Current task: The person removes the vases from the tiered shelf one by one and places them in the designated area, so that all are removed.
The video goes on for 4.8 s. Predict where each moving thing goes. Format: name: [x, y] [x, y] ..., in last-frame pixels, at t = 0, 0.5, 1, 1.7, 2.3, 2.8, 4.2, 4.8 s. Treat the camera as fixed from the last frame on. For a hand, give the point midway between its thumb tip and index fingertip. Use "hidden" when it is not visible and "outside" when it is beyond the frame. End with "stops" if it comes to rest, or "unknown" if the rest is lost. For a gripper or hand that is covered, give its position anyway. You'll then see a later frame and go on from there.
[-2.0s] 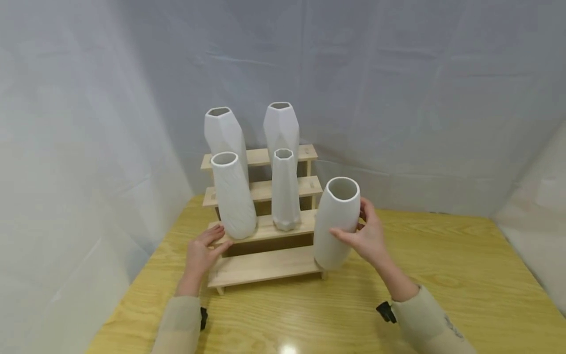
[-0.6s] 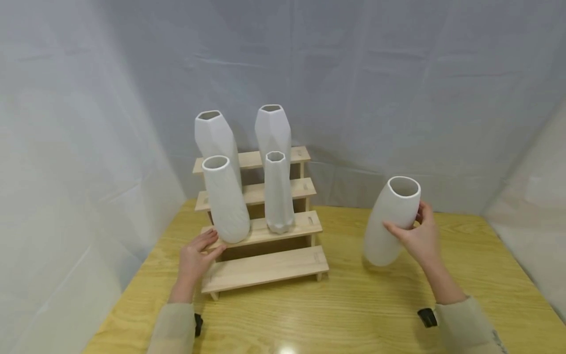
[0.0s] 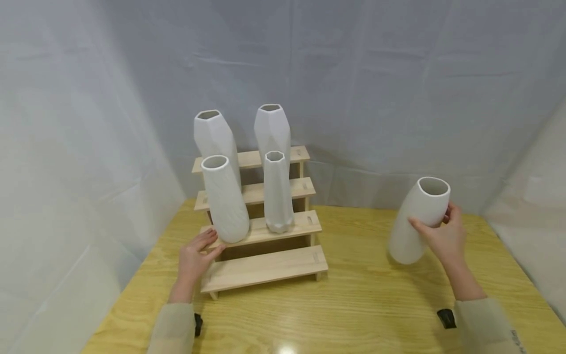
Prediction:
wide rounded white vase: [418, 220] [441, 217] [451, 212] [459, 213] stops
right hand: [415, 208] [436, 204] [447, 198] [457, 199] [458, 200] [464, 203] [392, 205] [352, 202]

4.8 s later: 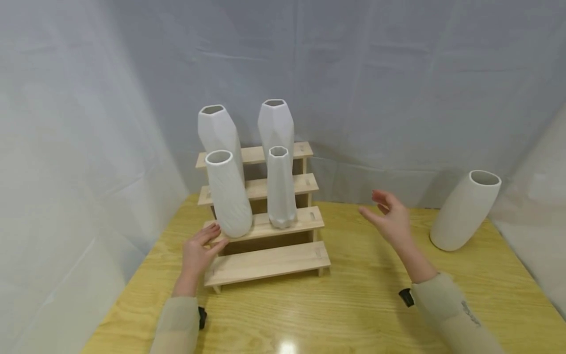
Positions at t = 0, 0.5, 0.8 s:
right hand: [355, 199] [321, 196] [302, 194]

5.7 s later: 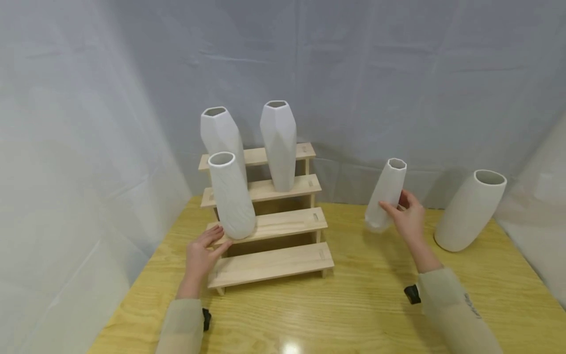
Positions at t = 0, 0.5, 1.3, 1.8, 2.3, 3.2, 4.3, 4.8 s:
slim ribbed white vase: [386, 196] [403, 202] [420, 208] [422, 210] [423, 212] [427, 214] stops
right hand: [376, 195] [394, 199] [412, 206] [414, 207] [415, 209] [417, 211] [424, 209] [414, 210]

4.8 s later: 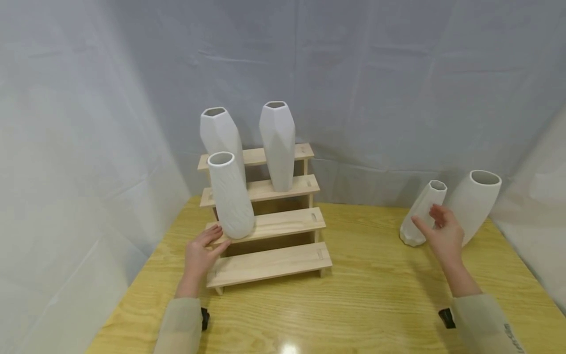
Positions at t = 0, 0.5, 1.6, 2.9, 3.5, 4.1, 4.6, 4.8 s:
right hand: [412, 209] [388, 208] [333, 209] [284, 211] [261, 210] [249, 206] [238, 203] [233, 201]

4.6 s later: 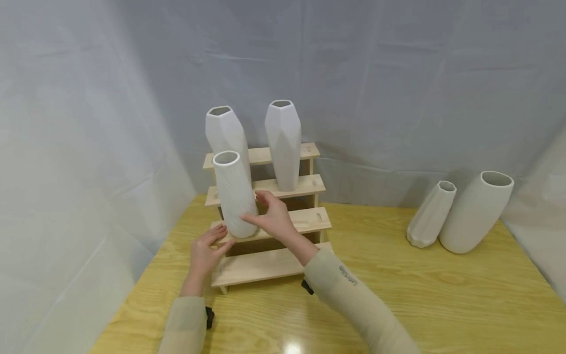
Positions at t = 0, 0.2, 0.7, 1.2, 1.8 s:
right hand: [243, 202] [238, 200] [232, 196] [232, 196] unknown

